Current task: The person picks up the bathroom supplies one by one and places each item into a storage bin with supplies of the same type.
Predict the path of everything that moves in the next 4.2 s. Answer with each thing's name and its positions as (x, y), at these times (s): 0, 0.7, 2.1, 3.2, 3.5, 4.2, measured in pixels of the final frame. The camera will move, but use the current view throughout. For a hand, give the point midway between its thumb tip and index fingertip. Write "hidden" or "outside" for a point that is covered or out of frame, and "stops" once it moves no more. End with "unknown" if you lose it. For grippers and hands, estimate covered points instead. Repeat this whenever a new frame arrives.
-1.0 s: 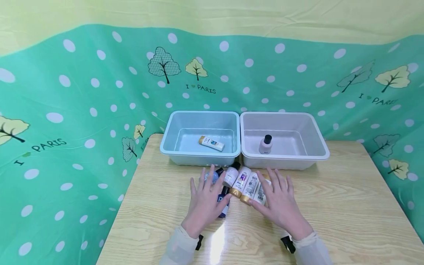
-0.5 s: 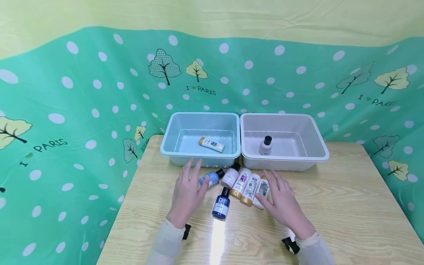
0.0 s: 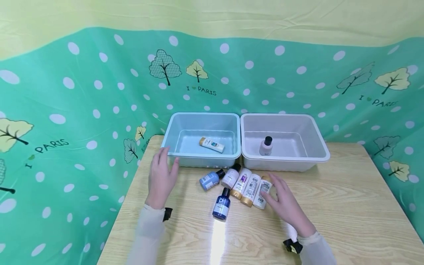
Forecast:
white shampoo bottle with gold cap: (262, 193) (262, 193) (261, 192) (262, 192) (262, 189) (258, 176)
left hand: (170, 153) (161, 148) stops
right hand: (264, 183) (268, 185) (263, 187) (264, 187) (264, 184) (261, 171)

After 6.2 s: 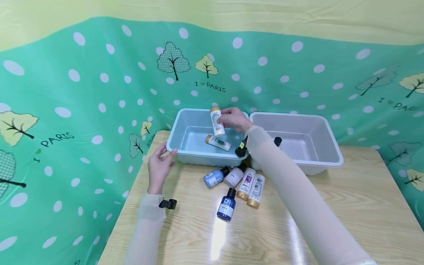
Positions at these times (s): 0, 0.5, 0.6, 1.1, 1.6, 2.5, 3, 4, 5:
white shampoo bottle with gold cap: (217, 121) (217, 137) (212, 141) hidden hidden hidden hidden hidden hidden
right hand: (216, 116) (217, 124) (216, 122) (216, 113) (231, 124) (256, 176) (262, 184) (259, 184) (257, 182)

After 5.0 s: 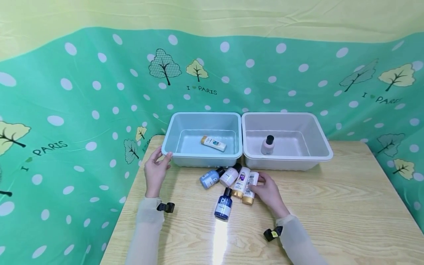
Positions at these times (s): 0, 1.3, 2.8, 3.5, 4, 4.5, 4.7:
white shampoo bottle with gold cap: (250, 188) (250, 179) (218, 117) (209, 123) (207, 140) (197, 146) (197, 146)
right hand: (252, 180) (252, 170) (218, 108) (207, 116) (208, 120) (206, 112) (210, 111)

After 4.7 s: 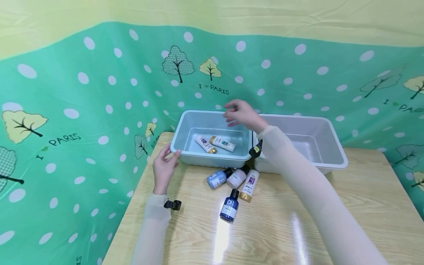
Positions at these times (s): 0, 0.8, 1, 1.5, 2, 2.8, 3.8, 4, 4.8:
right hand: (222, 111) (249, 141) (254, 153) (258, 174) (260, 181) (252, 181) (251, 181) (253, 182) (257, 181)

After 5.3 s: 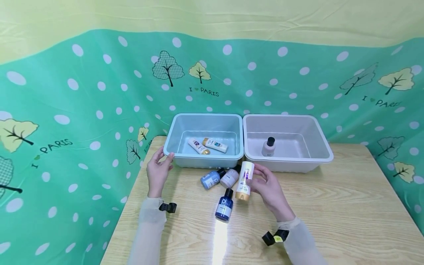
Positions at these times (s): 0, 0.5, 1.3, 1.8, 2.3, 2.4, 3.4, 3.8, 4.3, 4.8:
white gold-capped bottle with purple label: (245, 181) (245, 171) (232, 134) (221, 116) (212, 116) (211, 116) (211, 150) stops
right hand: (248, 174) (249, 164) (236, 126) (222, 107) (212, 108) (211, 109) (208, 124) (208, 122) (212, 121) (219, 124)

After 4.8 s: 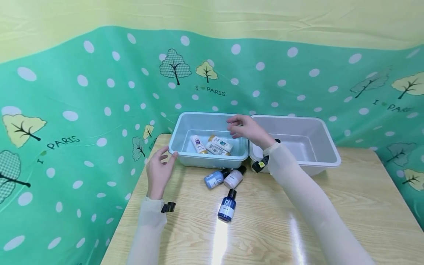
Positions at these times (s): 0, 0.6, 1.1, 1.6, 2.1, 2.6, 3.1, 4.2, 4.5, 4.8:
left hand: (169, 150) (186, 159) (203, 167) (220, 175) (223, 178) (220, 177) (214, 176) (210, 178) stops
right hand: (225, 125) (239, 139) (251, 151) (263, 161) (286, 164) (321, 157) (338, 157) stops

